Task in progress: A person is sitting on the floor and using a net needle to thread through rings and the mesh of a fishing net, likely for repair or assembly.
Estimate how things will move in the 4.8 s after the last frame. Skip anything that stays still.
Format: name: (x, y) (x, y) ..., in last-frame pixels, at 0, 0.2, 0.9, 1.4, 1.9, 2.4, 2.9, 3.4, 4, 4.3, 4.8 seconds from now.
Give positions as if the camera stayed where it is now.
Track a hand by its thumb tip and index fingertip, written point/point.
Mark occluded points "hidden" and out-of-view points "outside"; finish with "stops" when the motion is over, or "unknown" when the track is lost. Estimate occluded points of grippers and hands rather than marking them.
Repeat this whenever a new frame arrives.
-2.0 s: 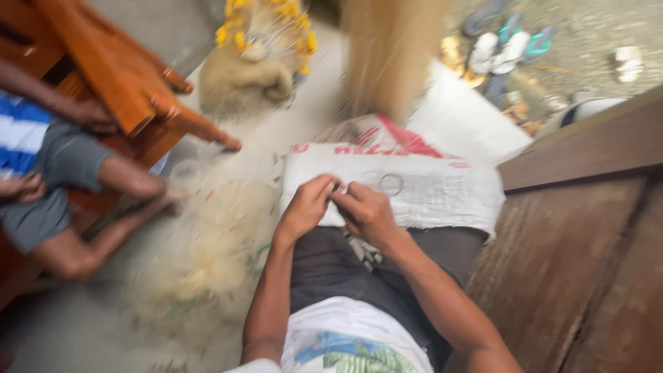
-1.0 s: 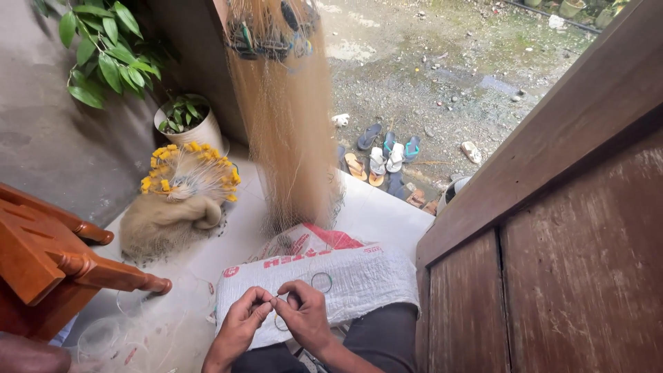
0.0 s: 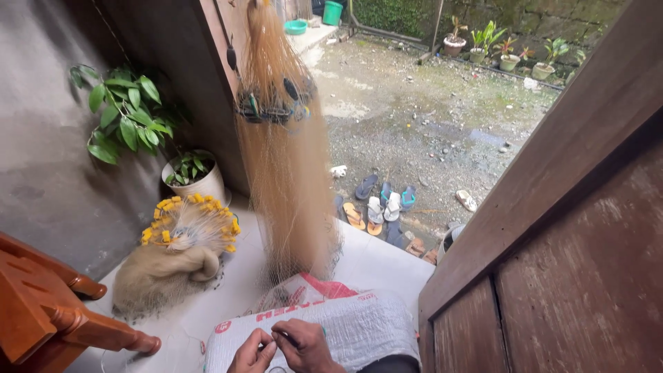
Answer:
black net needle: (265, 343) (258, 345) (240, 334) (231, 327) (277, 339) (248, 338) (235, 339) (262, 341) (260, 343) (229, 330) (231, 333)
left hand: (272, 347)/(272, 348) (267, 344)/(264, 350) (234, 320)/(238, 314) (228, 319)/(233, 297) (269, 344)/(276, 335) (261, 324)/(260, 340) (231, 324)/(241, 320) (261, 332)/(273, 320) (275, 340)/(267, 347) (235, 322)/(237, 314) (227, 322)/(238, 302)
right hand: (278, 336)/(275, 333) (279, 341)/(276, 336) outside/(246, 369) (261, 358)/(251, 356) (269, 341)/(266, 339) (269, 348)/(261, 347) outside/(240, 372) (270, 351)/(263, 351) (274, 335)/(271, 334) outside/(244, 371) (260, 368)/(250, 365)

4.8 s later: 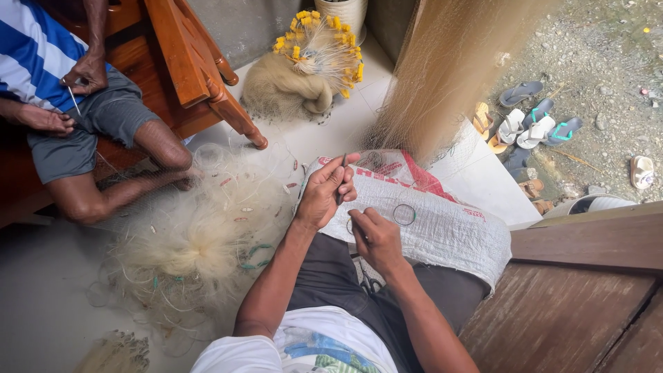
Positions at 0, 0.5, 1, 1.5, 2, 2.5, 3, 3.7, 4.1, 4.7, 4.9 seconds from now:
black net needle: (341, 178) (371, 205) (351, 196) (340, 178) (354, 194) (368, 201) (346, 180) (365, 193) (373, 200) (349, 181) (346, 183)
left hand: (342, 166)/(357, 154) (364, 201)/(376, 202) (369, 196)/(358, 200) (340, 165)/(349, 161) (357, 180)/(370, 176) (372, 205)/(371, 201) (351, 174)/(358, 167) (362, 193)/(377, 187) (372, 206)/(370, 199) (353, 174)/(361, 173) (349, 173)/(360, 172)
right hand: (353, 221)/(347, 213) (381, 206)/(379, 203) (378, 210)/(375, 206) (342, 226)/(336, 224) (378, 207)/(375, 206) (380, 197)/(382, 199) (347, 222)/(343, 216) (377, 207)/(377, 205) (383, 197)/(385, 198) (350, 218)/(346, 213) (346, 223)/(342, 217)

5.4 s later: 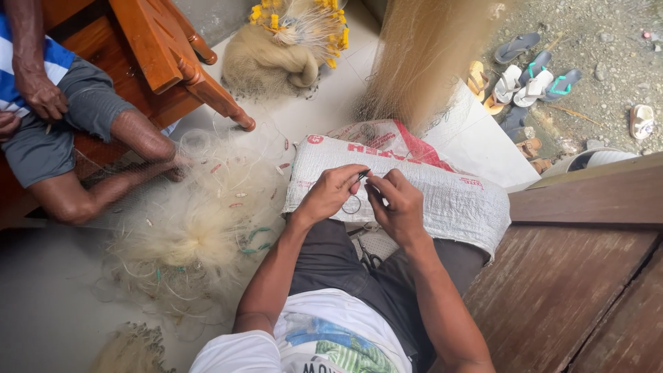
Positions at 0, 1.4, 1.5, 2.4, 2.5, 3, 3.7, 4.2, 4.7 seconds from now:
black net needle: (362, 176) (335, 164) (336, 163) (323, 159) (322, 159) (349, 170) (355, 180) (332, 165) (325, 165)
left hand: (355, 176)/(369, 171) (336, 154)/(350, 150) (337, 152)/(353, 145) (314, 142)/(321, 139) (312, 141)/(322, 138) (345, 163)/(359, 167) (360, 183)/(356, 181) (334, 148)/(336, 148) (323, 146)/(333, 142)
right hand: (370, 185)/(366, 183) (346, 201)/(338, 197) (348, 199)/(342, 195) (344, 203)/(340, 205) (348, 204)/(343, 205) (367, 184)/(364, 181) (367, 176)/(370, 177) (347, 192)/(346, 190) (332, 203)/(325, 199)

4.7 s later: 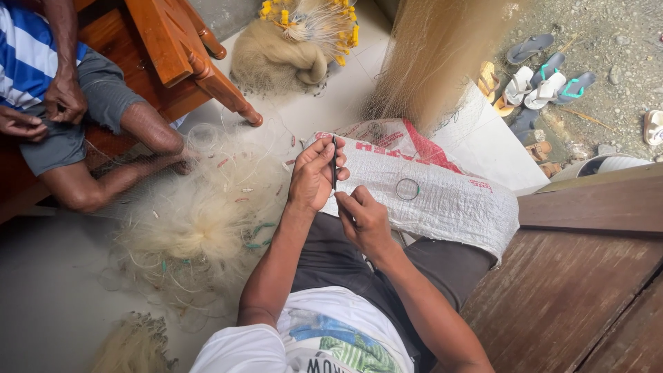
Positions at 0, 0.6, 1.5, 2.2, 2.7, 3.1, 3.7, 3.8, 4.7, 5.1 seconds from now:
black net needle: (334, 163) (370, 174) (353, 176) (338, 162) (338, 160) (342, 164) (368, 169) (372, 170) (361, 185) (358, 184)
left hand: (332, 144)/(342, 140) (366, 173)/(380, 174) (370, 179)/(362, 182) (330, 145)/(351, 147) (330, 146)/(346, 147) (336, 152)/(347, 153) (364, 170)/(371, 161) (368, 170)/(375, 162) (373, 191)/(371, 178) (368, 188)/(367, 175)
right hand: (339, 200)/(332, 196) (378, 182)/(378, 181) (378, 174)/(380, 175) (350, 194)/(343, 190) (354, 194)/(349, 189) (366, 189)/(361, 186) (386, 177)/(381, 173) (387, 176)/(382, 172) (380, 188)/(373, 190) (379, 190)/(372, 191)

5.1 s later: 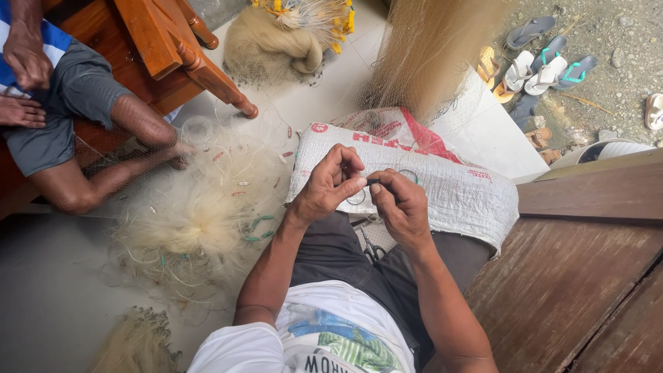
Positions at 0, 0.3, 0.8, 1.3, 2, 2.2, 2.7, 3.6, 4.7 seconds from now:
black net needle: (352, 176) (363, 178) (364, 177) (365, 175) (351, 171) (352, 169) (354, 172) (366, 176) (369, 172)
left hand: (363, 180)/(362, 167) (365, 178)/(361, 166) (361, 176)/(363, 163) (357, 170)/(362, 160) (344, 154)/(359, 157) (346, 168)/(357, 157) (349, 172)/(353, 164) (368, 179)/(368, 174) (362, 169)/(369, 166)
right hand: (374, 183)/(367, 184) (373, 181)/(368, 181) (374, 178)/(365, 181) (379, 174)/(370, 178) (378, 197)/(371, 196) (384, 197)/(377, 195) (394, 180)/(382, 174) (378, 175)/(378, 172) (378, 171)/(376, 165)

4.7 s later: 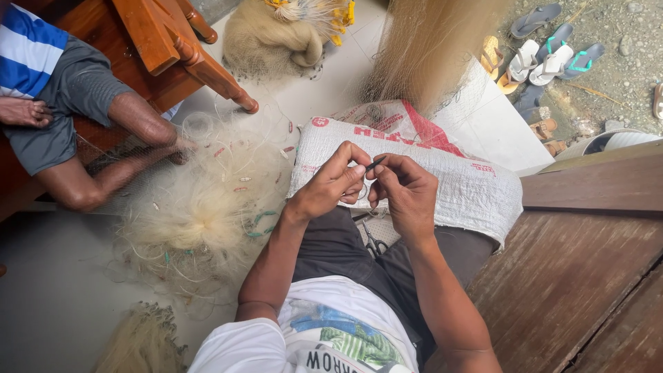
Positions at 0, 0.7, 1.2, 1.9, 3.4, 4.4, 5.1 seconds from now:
black net needle: (369, 168) (368, 166) (368, 163) (369, 163) (355, 181) (366, 187) (360, 191)
left hand: (362, 165)/(369, 162) (360, 165)/(368, 161) (358, 164)/(365, 159) (357, 164)/(367, 157) (348, 183)/(361, 164) (360, 188)/(376, 174) (357, 189)/(375, 171)
right hand: (378, 167)/(376, 160) (373, 166)/(376, 158) (369, 168)/(373, 158) (374, 167)/(373, 161) (365, 180)/(361, 176) (376, 180)/(370, 182) (375, 184)/(371, 182)

